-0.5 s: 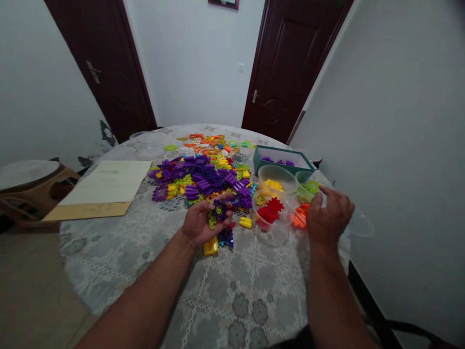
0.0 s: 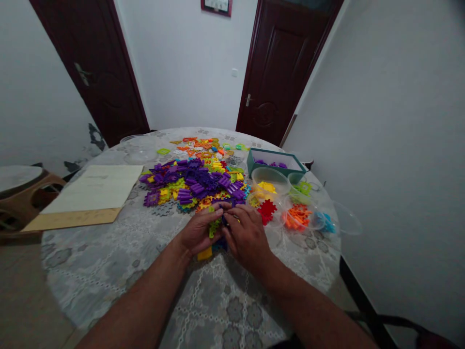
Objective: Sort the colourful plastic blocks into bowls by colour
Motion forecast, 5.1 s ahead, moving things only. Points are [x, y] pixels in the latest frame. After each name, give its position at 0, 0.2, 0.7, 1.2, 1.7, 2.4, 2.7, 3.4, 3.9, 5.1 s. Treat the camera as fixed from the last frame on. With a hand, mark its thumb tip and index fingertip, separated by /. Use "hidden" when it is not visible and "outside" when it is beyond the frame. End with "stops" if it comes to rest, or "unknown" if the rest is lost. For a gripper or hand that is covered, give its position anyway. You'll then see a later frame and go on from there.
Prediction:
dark purple flat piece: [222, 219] [228, 215] [264, 161] hidden hidden hidden hidden hidden hidden hidden
lime green lattice piece: [214, 227] [215, 226] [205, 215] [203, 214] [221, 203] [298, 188] hidden hidden hidden hidden
yellow two-tube block: [240, 225] [240, 225] [240, 225] [240, 225] [240, 225] [240, 225] [240, 225] [229, 235] [231, 235] [248, 223]
dark purple lattice piece: [220, 246] [220, 246] [220, 246] [220, 246] [220, 246] [220, 246] [220, 246] [221, 238] hidden [201, 208]
blue flat toothed piece: hidden hidden [211, 245] [211, 245] [211, 245] [211, 245] [211, 245] hidden hidden [198, 215]
left hand: [224, 213]/[228, 206] [227, 210]/[229, 207] [201, 193]/[219, 197] [201, 191]/[205, 201] [203, 191]/[208, 196] [203, 193]/[206, 197] [216, 200]/[215, 203] [221, 244]/[224, 232] [216, 235]/[222, 230] [207, 215]/[205, 209]
right hand: [226, 228]/[222, 217] [236, 221]/[231, 216] [272, 163]/[275, 162] [208, 225]/[207, 220] [233, 212]/[225, 205] [304, 186]/[299, 179] [242, 240]/[230, 227] [231, 242]/[228, 231] [233, 240]/[230, 227] [259, 217]/[250, 215]

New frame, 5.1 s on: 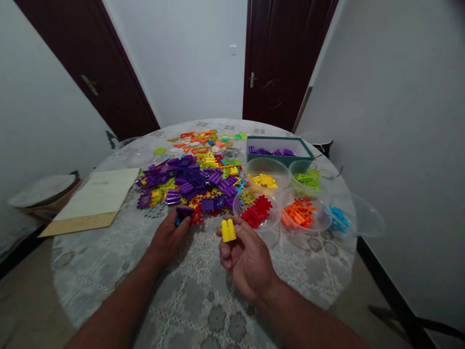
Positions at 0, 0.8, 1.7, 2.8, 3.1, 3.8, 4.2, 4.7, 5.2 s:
yellow two-tube block: [228, 230] [204, 272] [206, 250] [234, 188] hidden hidden hidden hidden hidden
yellow three-tube block: hidden [126, 251] [139, 218] [131, 224] [131, 224] [142, 224] [145, 227] [148, 229] [155, 231]
red flat toothed piece: hidden [128, 221] [145, 195] [150, 196] [149, 195] [163, 198] [174, 203] [179, 209] [239, 208]
dark purple lattice piece: [185, 211] [112, 225] [139, 196] hidden hidden hidden hidden [167, 202] [173, 205]
blue flat toothed piece: [179, 220] [127, 242] [142, 211] [139, 215] [139, 215] [150, 216] [154, 221] [158, 223] [163, 223]
grey toothed ring piece: hidden [152, 263] [152, 263] [152, 263] [152, 263] [164, 253] [226, 145] hidden hidden
left hand: [189, 219]/[190, 212] [129, 227]/[120, 225] [146, 200]/[139, 207] [146, 202]/[147, 197] [145, 202]/[147, 198] [158, 201]/[161, 194] [167, 204]/[173, 197] [171, 207]/[179, 198] [175, 209]/[180, 202]
right hand: [234, 226]/[229, 221] [209, 259]/[202, 260] [205, 263]/[199, 245] [236, 184]/[236, 171] [146, 281]/[144, 257] [168, 257]/[158, 255] [228, 148]/[227, 142] [181, 194]/[181, 192] [237, 190]/[238, 189]

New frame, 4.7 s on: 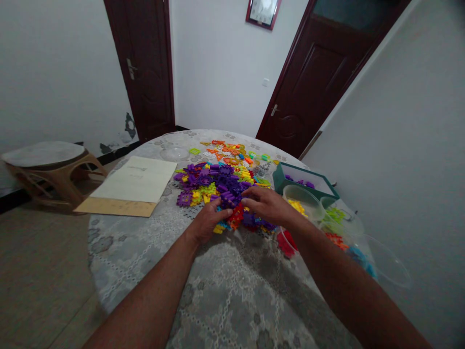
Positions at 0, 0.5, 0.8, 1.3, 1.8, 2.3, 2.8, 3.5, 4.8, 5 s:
yellow three-tube block: [219, 229] [222, 231] [221, 238] [221, 243] [222, 233] [221, 230] [225, 230] [223, 232] [303, 197] hidden
red flat toothed piece: [237, 215] [302, 229] hidden hidden hidden hidden hidden hidden hidden hidden
dark purple lattice piece: [227, 206] [232, 210] [236, 214] [248, 216] [307, 173] hidden hidden hidden hidden hidden
blue flat toothed piece: [224, 225] [227, 225] [227, 234] [229, 239] [227, 225] [226, 219] [233, 222] [382, 240] hidden hidden
left hand: [235, 212]/[236, 204] [235, 215]/[236, 208] [241, 222]/[245, 206] [244, 233]/[250, 220] [234, 203]/[242, 209] [224, 196]/[240, 208] [232, 199]/[246, 212] [233, 201]/[245, 209] [233, 206]/[236, 211] [234, 210]/[233, 216]
right hand: [244, 201]/[240, 199] [306, 212]/[301, 211] [291, 219]/[284, 214] [244, 218]/[239, 214] [312, 176]/[310, 170] [232, 240]/[227, 226] [239, 234]/[237, 226] [401, 251]/[396, 247] [304, 201]/[307, 191] [307, 199]/[308, 191]

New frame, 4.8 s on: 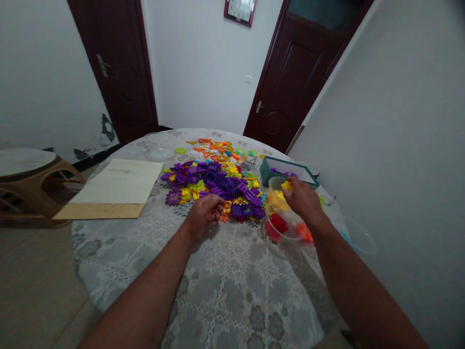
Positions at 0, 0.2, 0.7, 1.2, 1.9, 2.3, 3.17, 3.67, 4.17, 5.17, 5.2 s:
left hand: [221, 199]/[224, 204] [223, 202]/[223, 209] [188, 192]/[177, 184] [202, 193]/[180, 193] [222, 190]/[210, 195] [221, 193]/[213, 199] [232, 207]/[222, 205] [223, 207]/[217, 210] [227, 207]/[224, 210] [231, 209]/[226, 209] [232, 209]/[226, 209]
right hand: [287, 189]/[289, 180] [289, 187]/[290, 180] [215, 263]/[206, 264] [227, 238]/[220, 225] [229, 230]/[229, 208] [230, 230]/[229, 209] [228, 229]/[230, 209] [228, 230]/[228, 213] [230, 232]/[229, 217] [231, 238]/[230, 215] [231, 237]/[230, 215]

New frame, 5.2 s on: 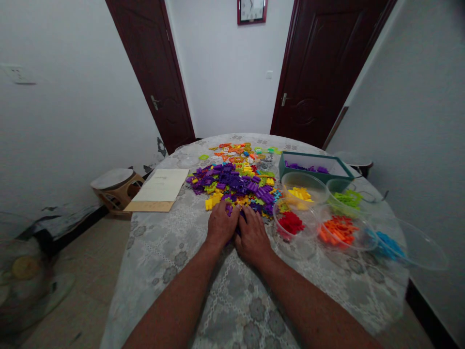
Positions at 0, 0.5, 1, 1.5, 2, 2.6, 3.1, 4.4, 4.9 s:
yellow flat gear piece: hidden hidden hidden hidden [228, 209] [224, 196] [216, 191] [234, 201] [280, 190]
lime green gear piece: hidden hidden hidden hidden hidden [222, 206] [213, 202] [227, 211] [229, 212]
purple tube block: hidden hidden hidden hidden [221, 234] [228, 224] [235, 220] hidden hidden
left hand: [237, 206]/[233, 206] [237, 211]/[233, 204] [238, 216]/[236, 205] [236, 216]/[236, 206] [225, 208]/[222, 202] [222, 197]/[219, 196] [214, 195]/[210, 191] [230, 202]/[229, 195] [234, 208]/[234, 194]
right hand: [237, 231]/[237, 211] [239, 228]/[238, 212] [240, 223]/[239, 214] [240, 224]/[238, 217] [242, 221]/[240, 211] [227, 231]/[225, 223] [237, 226]/[233, 219] [237, 202]/[235, 195] [290, 190]/[286, 184]

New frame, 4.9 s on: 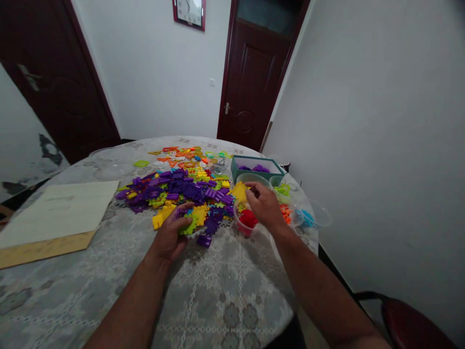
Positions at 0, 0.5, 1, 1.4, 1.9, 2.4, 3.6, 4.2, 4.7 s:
yellow flat gear piece: [199, 214] [207, 219] [223, 205] [251, 190] hidden hidden hidden hidden hidden
blue toothed ring piece: [189, 212] [197, 216] [200, 219] [200, 219] [204, 216] [222, 210] hidden hidden hidden
grey flat toothed piece: hidden hidden hidden hidden hidden hidden [217, 227] [216, 211] [227, 158]
lime green gear piece: [190, 226] [196, 230] [197, 232] [197, 232] [200, 233] [201, 233] [197, 232] [191, 232] [189, 224]
purple flat gear piece: hidden [186, 218] [184, 219] [185, 219] [190, 219] [195, 218] [189, 219] [184, 217] [179, 211]
left hand: [196, 220]/[193, 204] [200, 225]/[201, 205] [200, 228]/[202, 207] [199, 230]/[202, 207] [205, 227]/[206, 205] [206, 229]/[207, 207] [201, 229]/[204, 206] [194, 225]/[196, 206] [188, 211]/[188, 207]
right hand: [249, 191]/[244, 186] [230, 205]/[227, 201] [231, 201]/[227, 197] [254, 179]/[253, 173] [207, 218]/[207, 213] [230, 208]/[225, 203] [237, 229]/[228, 222] [224, 211]/[220, 211] [230, 160]/[230, 156]

